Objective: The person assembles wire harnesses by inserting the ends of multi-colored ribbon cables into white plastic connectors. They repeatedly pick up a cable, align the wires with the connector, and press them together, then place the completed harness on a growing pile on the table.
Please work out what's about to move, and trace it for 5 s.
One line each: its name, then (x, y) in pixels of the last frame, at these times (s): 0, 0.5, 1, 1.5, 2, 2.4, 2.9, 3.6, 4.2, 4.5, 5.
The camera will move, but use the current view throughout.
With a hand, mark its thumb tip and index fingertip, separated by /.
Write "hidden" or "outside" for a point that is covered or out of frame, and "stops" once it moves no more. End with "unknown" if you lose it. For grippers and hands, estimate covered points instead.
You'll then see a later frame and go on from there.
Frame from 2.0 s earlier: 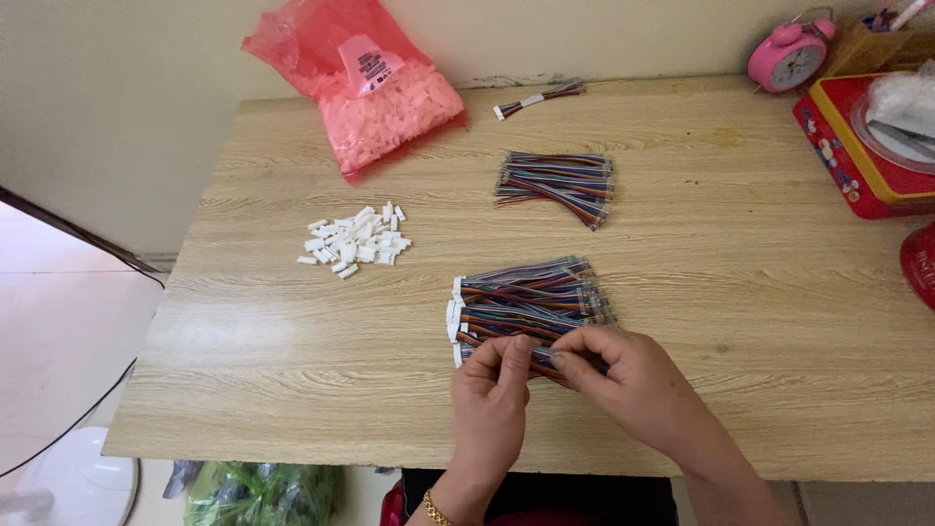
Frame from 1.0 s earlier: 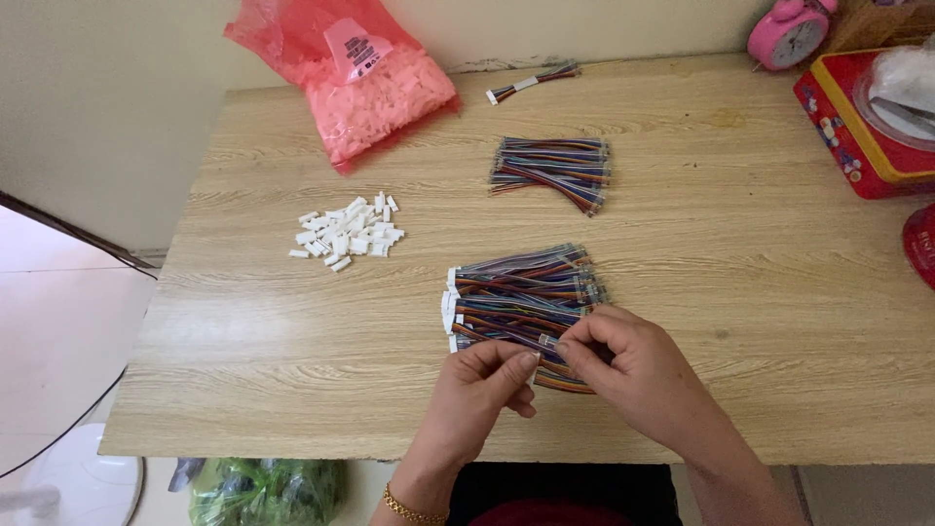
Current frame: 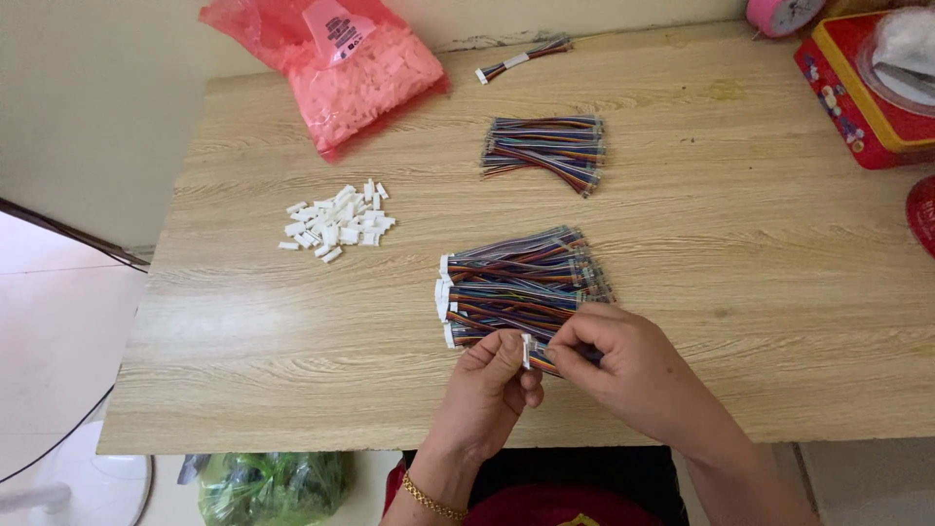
ribbon cable with white connector: (577, 365) (597, 360) (615, 363) (609, 361) (617, 360) (620, 362) (612, 356) (623, 351) (598, 347) (590, 335) (535, 309)
left hand: (512, 334)/(523, 350) (518, 334)/(534, 346) (522, 334)/(539, 342) (523, 335)/(541, 342) (529, 338)/(543, 342) (530, 340)/(545, 343) (533, 351)/(543, 350) (534, 349)/(542, 357) (513, 338)/(526, 343) (509, 335)/(520, 339) (487, 313)/(496, 313)
right hand: (552, 355)/(563, 358) (557, 347)/(568, 350) (555, 352)/(569, 351) (557, 346)/(567, 347) (558, 347)/(568, 348) (559, 350)/(571, 354) (556, 350)/(563, 354) (551, 357)/(565, 352) (537, 347)/(549, 348) (525, 340)/(536, 340) (520, 290)/(522, 291)

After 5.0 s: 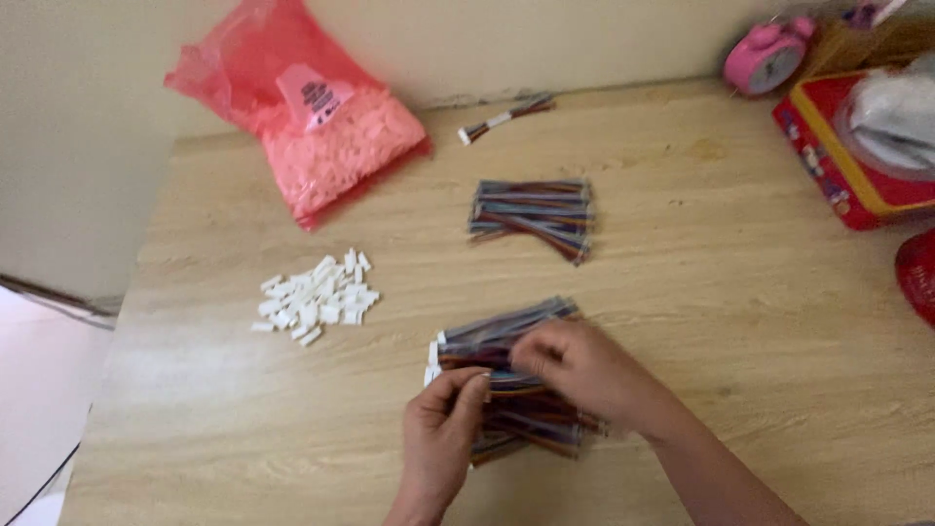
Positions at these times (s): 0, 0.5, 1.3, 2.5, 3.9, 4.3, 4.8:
ribbon cable with white connector: (538, 386) (534, 362) stops
multi-colored ribbon cable: hidden (540, 226) (525, 254) (517, 386) (540, 428) (544, 432) (552, 434)
left hand: (484, 385)/(494, 383) (458, 364)/(451, 345) (508, 425)/(503, 394) (503, 384)/(502, 431) (518, 404)/(529, 432) (519, 408)/(531, 433) (534, 421)/(538, 445)
right hand: (520, 362)/(522, 360) (577, 249)/(595, 236) (593, 289)/(594, 287) (605, 408)/(596, 422) (551, 446)/(544, 426) (543, 428)/(537, 406) (543, 439)/(541, 425)

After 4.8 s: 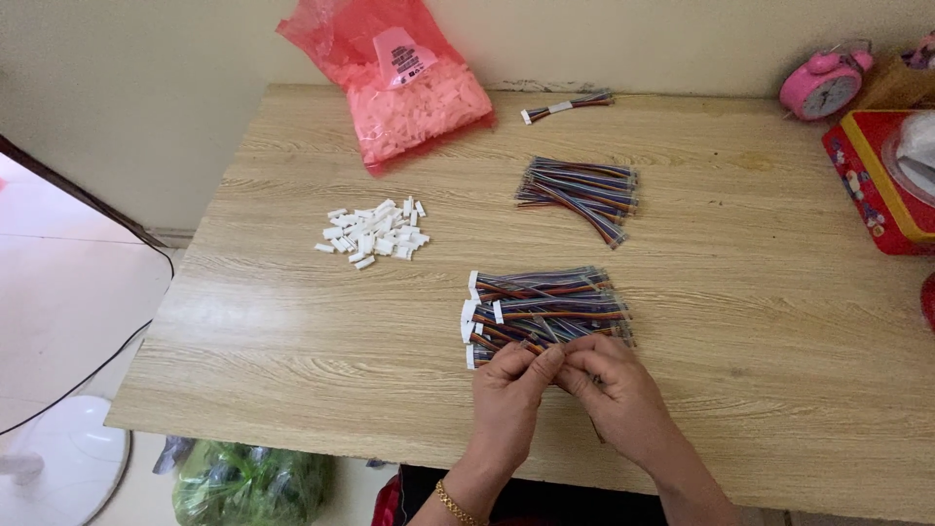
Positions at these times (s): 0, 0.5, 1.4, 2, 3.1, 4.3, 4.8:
left hand: (554, 353)/(554, 375) (548, 353)/(555, 357) (521, 336)/(535, 342) (533, 342)/(550, 344) (536, 350)/(557, 348) (535, 357)/(540, 360) (532, 355)/(545, 359)
right hand: (558, 372)/(557, 364) (570, 383)/(578, 377) (602, 360)/(588, 351) (564, 351)/(565, 323) (559, 370)/(557, 384) (561, 372)/(562, 379) (566, 371)/(565, 384)

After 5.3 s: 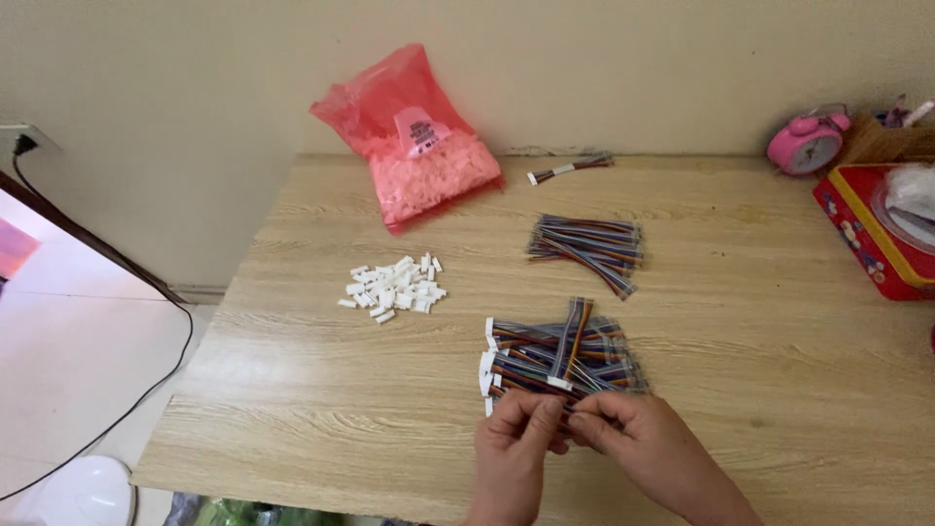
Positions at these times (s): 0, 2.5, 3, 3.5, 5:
multi-colored ribbon cable: (584, 424) (744, 414) (750, 429) (733, 416) (644, 410)
pile of wire harnesses with white connectors: (562, 370) (562, 370) (588, 373) (438, 419) (267, 330)
left hand: (553, 403)/(562, 411) (366, 306)/(360, 286) (560, 449)/(582, 324) (417, 440)/(425, 384) (387, 325)/(379, 319)
right hand: (573, 421)/(574, 429) (776, 408)/(772, 416) (748, 413)/(732, 417) (735, 410)/(728, 418) (636, 408)/(635, 411)

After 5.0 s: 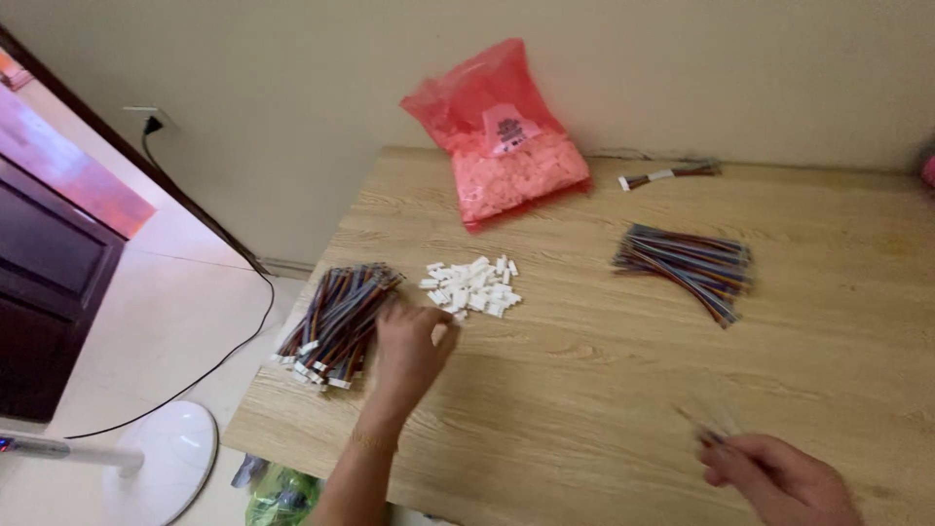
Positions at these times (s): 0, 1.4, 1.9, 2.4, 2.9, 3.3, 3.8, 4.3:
multi-colored ribbon cable: (730, 456) (779, 496) (794, 503) (812, 507) (803, 505) (796, 500) (817, 509) (801, 505)
white plastic connector: (457, 317) (657, 439) (658, 441) (659, 441) (662, 443) stops
left hand: (456, 328)/(448, 322) (646, 440)/(659, 416) (650, 445)/(663, 418) (650, 446)/(663, 419) (653, 449)/(664, 421) stops
right hand: (721, 452)/(719, 455) (705, 476)/(708, 490) (707, 479)/(713, 482) (710, 478)/(728, 486) (705, 472)/(707, 474) (700, 469)/(702, 481) (708, 477)/(734, 491) (706, 474)/(709, 485)

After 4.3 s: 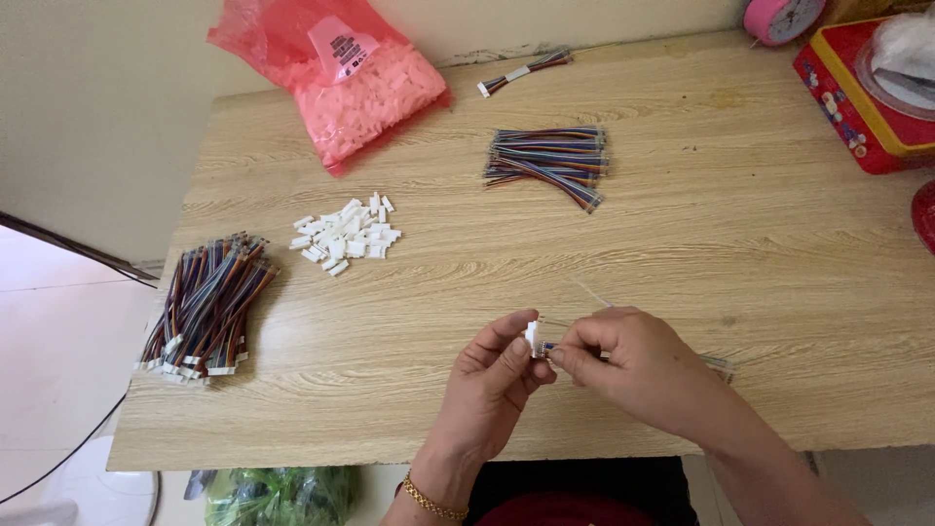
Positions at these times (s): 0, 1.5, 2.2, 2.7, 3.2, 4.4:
multi-colored ribbon cable: (636, 358) (655, 408) (645, 374) (660, 378) (641, 353) (648, 338)
white plastic connector: (532, 338) (525, 365) (515, 341) (527, 339) (523, 325) (528, 307)
left hand: (522, 342)/(533, 317) (521, 374)/(527, 341) (507, 350)/(514, 319) (517, 345)/(529, 316) (514, 332)/(522, 302) (525, 315)/(528, 289)
right hand: (560, 356)/(567, 364) (550, 390)/(569, 387) (545, 365)/(555, 363) (558, 366)/(578, 361) (550, 343)/(566, 338) (556, 326)/(568, 321)

